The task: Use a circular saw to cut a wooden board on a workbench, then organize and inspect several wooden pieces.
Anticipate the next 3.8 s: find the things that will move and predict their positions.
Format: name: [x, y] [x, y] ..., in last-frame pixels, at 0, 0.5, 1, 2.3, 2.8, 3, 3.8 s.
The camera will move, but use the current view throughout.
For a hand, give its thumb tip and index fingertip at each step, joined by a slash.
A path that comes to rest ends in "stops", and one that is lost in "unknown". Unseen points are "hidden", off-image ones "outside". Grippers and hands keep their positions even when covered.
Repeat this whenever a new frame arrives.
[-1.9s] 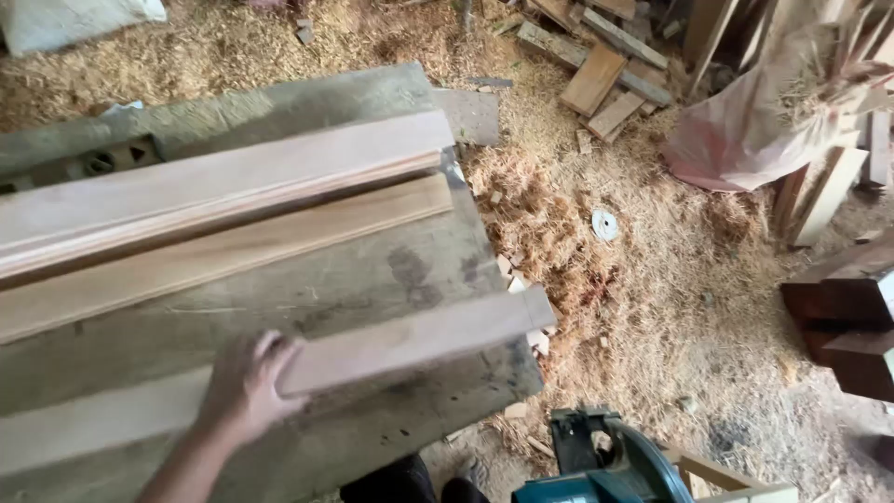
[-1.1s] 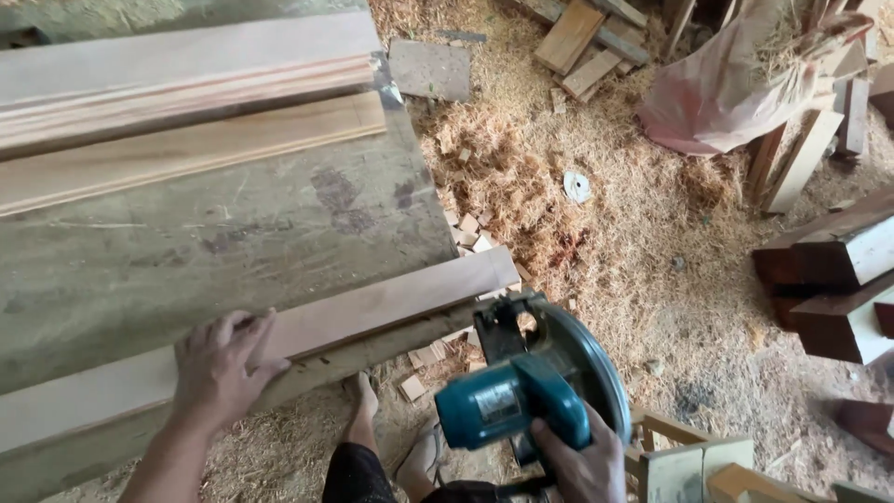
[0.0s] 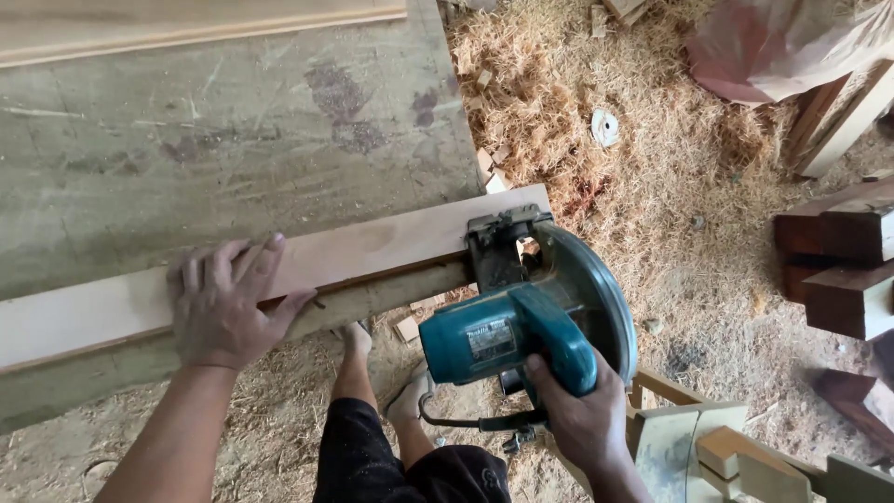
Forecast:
teal circular saw: [531, 319] [531, 310] [528, 305] [526, 303] [523, 291] [522, 288] [520, 270]
long pale pinkish board: [272, 275] [275, 274] [272, 274] [267, 280] [264, 285] [263, 285] [254, 284]
right hand: [532, 363]/[539, 356] [534, 352]/[538, 348] [532, 347]/[539, 346] [530, 342]/[538, 343] [527, 334]/[535, 335] [527, 330]/[535, 332] [523, 310]/[531, 314]

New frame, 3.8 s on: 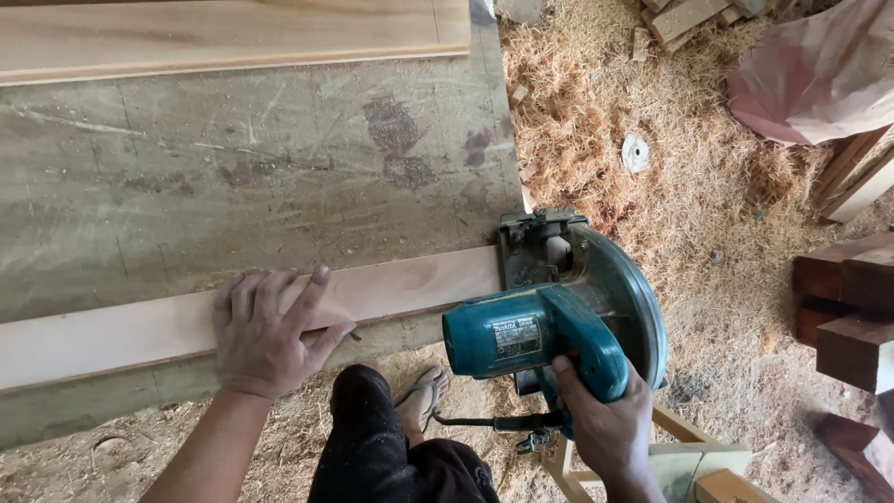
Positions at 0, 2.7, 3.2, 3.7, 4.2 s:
teal circular saw: [559, 320] [567, 458] [588, 443] [599, 400] [580, 397]
long pale pinkish board: [291, 307] [232, 320] [273, 334] [292, 318] [326, 316]
left hand: [349, 329]/[326, 270] [132, 346]/[144, 348] [364, 351]/[338, 285] [375, 341]/[350, 281] [389, 340]/[358, 282]
right hand: [559, 363]/[566, 366] [563, 491]/[573, 467] [583, 481]/[604, 456] [597, 449]/[606, 425] [578, 443]/[579, 429]

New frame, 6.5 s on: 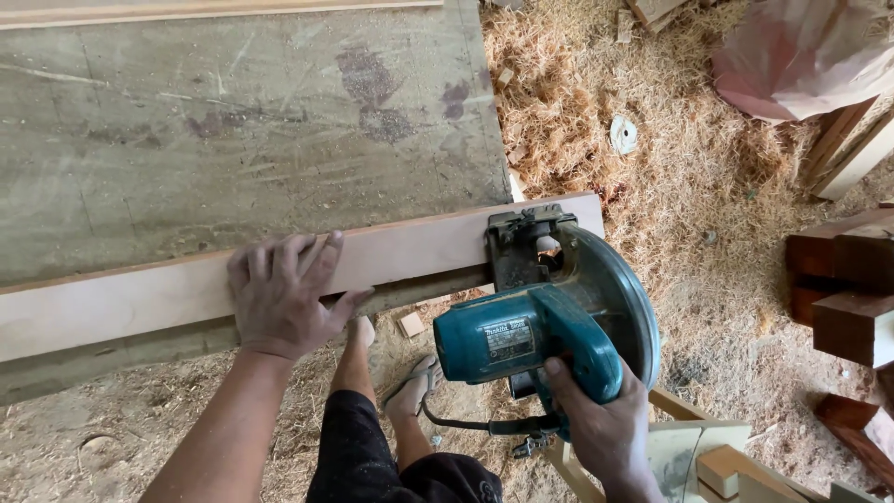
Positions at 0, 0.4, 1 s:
right hand: [549, 366]/[556, 369] [550, 362]/[558, 365] [549, 348]/[558, 348]

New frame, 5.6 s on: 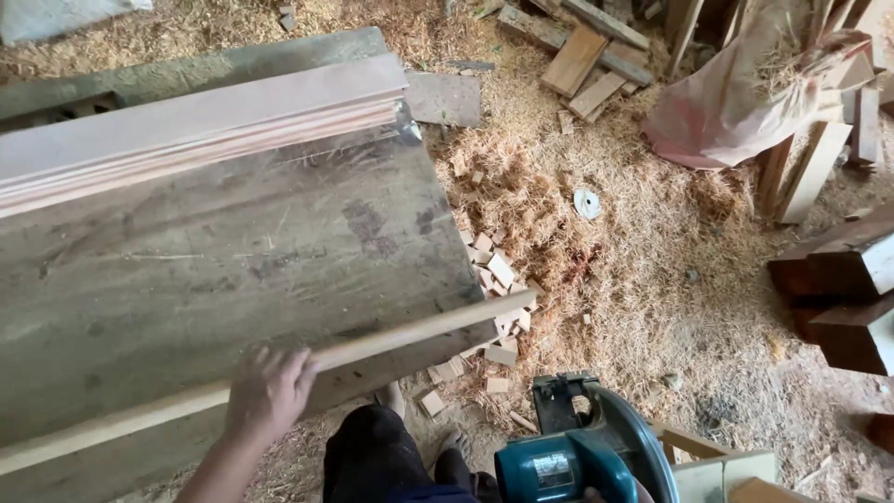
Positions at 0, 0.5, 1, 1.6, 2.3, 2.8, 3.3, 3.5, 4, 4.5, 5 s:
teal circular saw: hidden hidden [579, 446] [540, 379] [522, 375] [526, 379] [531, 379] [530, 383] [527, 374] stops
long yellowish tan board: [272, 377] [279, 380] [285, 377] [302, 371] [394, 334] [355, 349] [339, 357] [338, 357] [337, 358] stops
left hand: [318, 365]/[309, 351] [326, 378]/[321, 351] [340, 381]/[331, 342] [354, 378]/[334, 336] [345, 372]/[317, 339] [344, 377]/[323, 337] [351, 371]/[329, 334] [349, 373]/[327, 333] [351, 379]/[331, 335] stops

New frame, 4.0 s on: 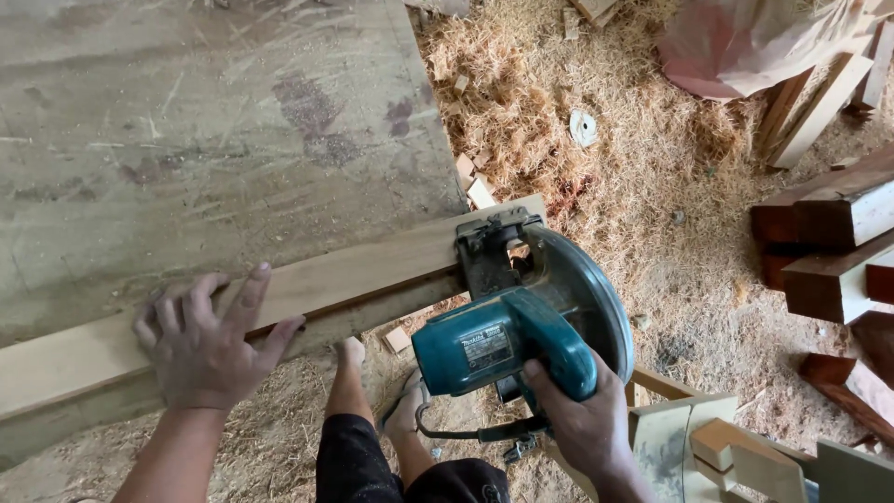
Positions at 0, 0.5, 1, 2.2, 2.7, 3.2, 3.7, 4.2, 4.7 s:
teal circular saw: [527, 324] [525, 321] [526, 319] [524, 315] [522, 310] [520, 299] [516, 283] [513, 263] [518, 281]
long yellowish tan board: [272, 296] [265, 301] [265, 302] [268, 301] [264, 301] [255, 302] [250, 303] [240, 306] [180, 323]
right hand: [530, 368]/[535, 359] [531, 361]/[535, 358] [533, 360]/[539, 362] [529, 358]/[536, 359] [529, 351]/[536, 353] [525, 339]/[533, 340] [521, 325]/[528, 328] [517, 305]/[525, 308] [523, 335]/[529, 324]

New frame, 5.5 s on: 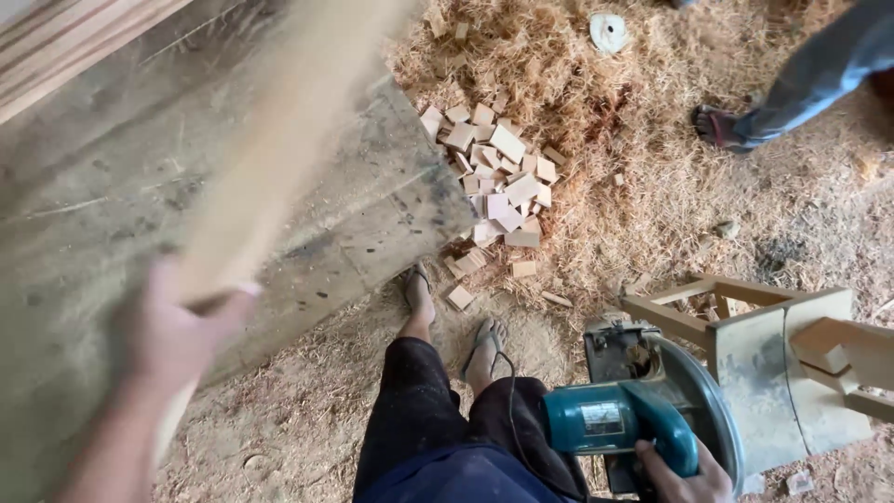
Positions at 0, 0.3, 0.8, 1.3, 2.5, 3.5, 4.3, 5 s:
teal circular saw: [643, 408] [633, 398] [620, 387] [591, 347] [522, 275] [516, 270] [511, 260] [506, 258]
long yellowish tan board: [251, 196] [255, 257] [260, 333] [280, 317] [314, 280] [316, 283] [310, 286] [308, 288]
right hand: [648, 458]/[645, 441] [626, 439]/[637, 415] [613, 427]/[623, 405] [588, 381]/[602, 366] [521, 319]/[531, 310] [523, 313]/[535, 310] [518, 306]/[528, 302] [515, 305]/[524, 302]

